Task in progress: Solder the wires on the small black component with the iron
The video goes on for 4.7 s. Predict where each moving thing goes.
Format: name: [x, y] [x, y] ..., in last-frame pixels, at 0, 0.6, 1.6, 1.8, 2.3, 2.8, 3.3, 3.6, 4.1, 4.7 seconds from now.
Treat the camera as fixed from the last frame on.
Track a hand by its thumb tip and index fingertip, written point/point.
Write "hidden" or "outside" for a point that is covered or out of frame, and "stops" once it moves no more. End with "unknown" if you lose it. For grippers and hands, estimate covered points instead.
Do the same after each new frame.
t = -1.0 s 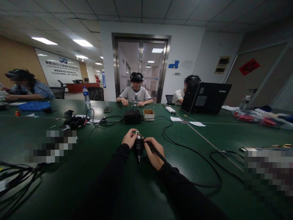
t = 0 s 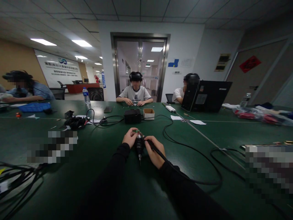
left hand: [137, 135]/[138, 131] [137, 135]/[138, 131] [137, 134]/[137, 130] [137, 134]/[137, 131] [137, 135]/[137, 131] [138, 135]/[138, 131] [138, 134]/[138, 131] [136, 133]/[138, 133] [140, 135]/[138, 139] [142, 150]/[139, 138]

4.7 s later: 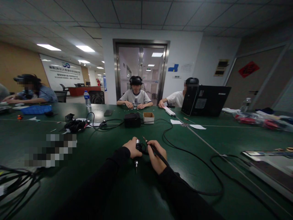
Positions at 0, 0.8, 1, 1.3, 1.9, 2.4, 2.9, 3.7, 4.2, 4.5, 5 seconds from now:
black cylindrical component with metal ends: [137, 150] [80, 161] [63, 165] [68, 164] [78, 164] [140, 151] stops

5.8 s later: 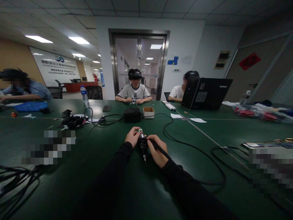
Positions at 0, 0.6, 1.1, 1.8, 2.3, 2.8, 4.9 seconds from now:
black corded soldering iron: [157, 145] [157, 145] [158, 146] [158, 145] [158, 145] [162, 141] [162, 142]
black cylindrical component with metal ends: [143, 145] [143, 145] [143, 145] [143, 145] [143, 145] [143, 146] [52, 167]
left hand: [140, 132]/[140, 129] [140, 132]/[140, 129] [141, 133]/[141, 129] [140, 133]/[140, 129] [140, 133]/[140, 130] [141, 134]/[140, 134] [48, 174]/[59, 153]
right hand: [149, 141]/[147, 140] [150, 141]/[148, 139] [151, 141]/[148, 140] [151, 141]/[149, 140] [151, 141]/[149, 140] [156, 137]/[155, 136] [155, 137]/[154, 137]

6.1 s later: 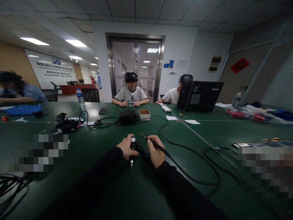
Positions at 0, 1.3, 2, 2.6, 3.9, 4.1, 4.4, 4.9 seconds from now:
black corded soldering iron: [154, 144] [149, 148] stops
left hand: [139, 154]/[134, 138] [132, 137]/[132, 133] stops
right hand: [148, 139]/[148, 140] [144, 144]/[141, 143] [141, 146]/[138, 145] stops

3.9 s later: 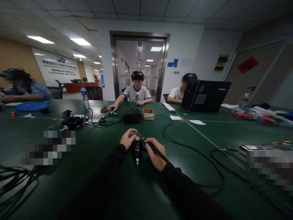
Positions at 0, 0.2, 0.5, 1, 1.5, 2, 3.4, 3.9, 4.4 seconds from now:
right hand: [147, 145]/[145, 143] [147, 144]/[145, 143] [147, 145]/[144, 144] [148, 144]/[145, 144] [149, 143]/[147, 142] [151, 142]/[148, 141] [151, 141]/[150, 141] stops

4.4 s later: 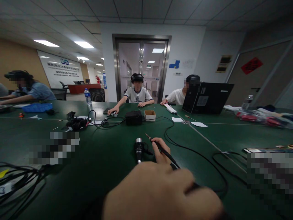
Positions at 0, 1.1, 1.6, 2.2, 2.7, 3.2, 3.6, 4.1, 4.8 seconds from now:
black cylindrical component with metal ends: [139, 150] [136, 151] [83, 160] [65, 166] [99, 161] [142, 151] stops
left hand: [197, 209]/[198, 200] [139, 158]/[138, 142] [85, 167]/[88, 149] [67, 170]/[72, 153] [103, 166]/[104, 148] [146, 156]/[142, 141] [145, 141]/[138, 136] [140, 135]/[142, 138] [140, 137]/[141, 134]

